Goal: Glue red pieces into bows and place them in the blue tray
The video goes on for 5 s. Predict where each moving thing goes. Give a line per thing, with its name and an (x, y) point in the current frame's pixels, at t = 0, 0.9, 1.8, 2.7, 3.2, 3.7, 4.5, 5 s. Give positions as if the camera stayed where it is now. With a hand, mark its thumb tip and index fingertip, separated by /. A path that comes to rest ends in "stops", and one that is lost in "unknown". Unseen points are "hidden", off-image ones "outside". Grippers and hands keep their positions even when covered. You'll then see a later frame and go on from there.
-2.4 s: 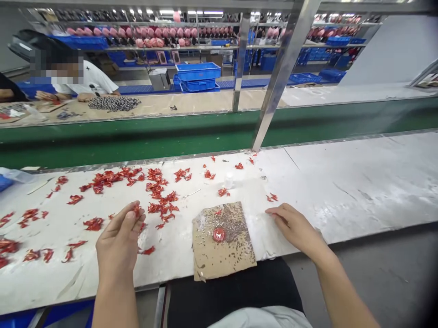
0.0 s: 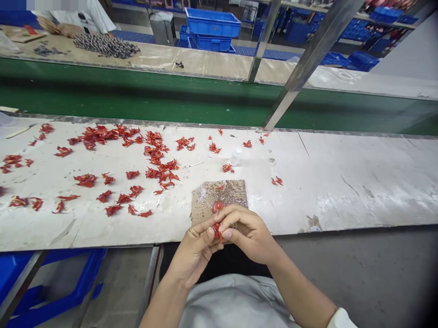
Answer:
red plastic bow piece: (217, 231) (220, 226) (251, 168) stops
red plastic bow piece: hidden hidden hidden hidden (156, 191) (153, 203) (146, 206) (159, 210)
small red plastic piece: (274, 182) (274, 182) hidden hidden (276, 197) (258, 201) (221, 208) (221, 212)
left hand: (215, 228)/(222, 221) (217, 237)/(215, 231) (151, 175)/(143, 173) (163, 174)/(158, 177) (165, 191)/(159, 187) (161, 200)/(152, 192) (148, 209)/(140, 200) (155, 211)/(153, 205)
right hand: (223, 232)/(220, 232) (218, 240)/(215, 221) (276, 181)/(273, 181) (275, 197)/(273, 197) (284, 198)/(279, 192) (279, 199)/(273, 196) (225, 207)/(220, 208) (226, 213)/(221, 211)

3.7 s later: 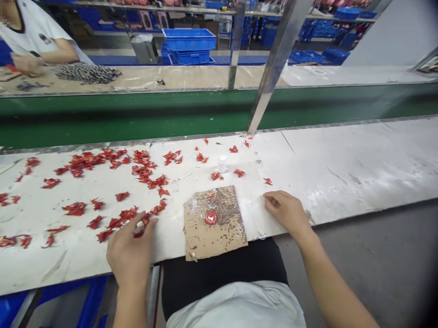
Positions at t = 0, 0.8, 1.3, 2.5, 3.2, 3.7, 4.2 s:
red plastic bow piece: (142, 223) (133, 229) (147, 230) (174, 230) (193, 265) (198, 279) outside
small red plastic piece: (248, 205) (206, 222) (206, 225) (206, 224) hidden hidden hidden
left hand: (150, 219)/(141, 212) (135, 232)/(127, 222) (141, 232)/(140, 226) (174, 235)/(170, 225) (194, 263)/(202, 248) (190, 301)/(202, 272) outside
right hand: (267, 200)/(262, 197) (212, 217)/(208, 219) (215, 222)/(210, 221) (215, 221)/(211, 221) (196, 261)/(192, 263) (204, 273)/(202, 266) outside/(169, 298)

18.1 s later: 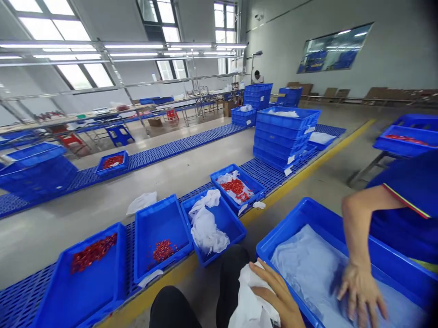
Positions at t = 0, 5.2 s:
left hand: (264, 273)/(275, 284) outside

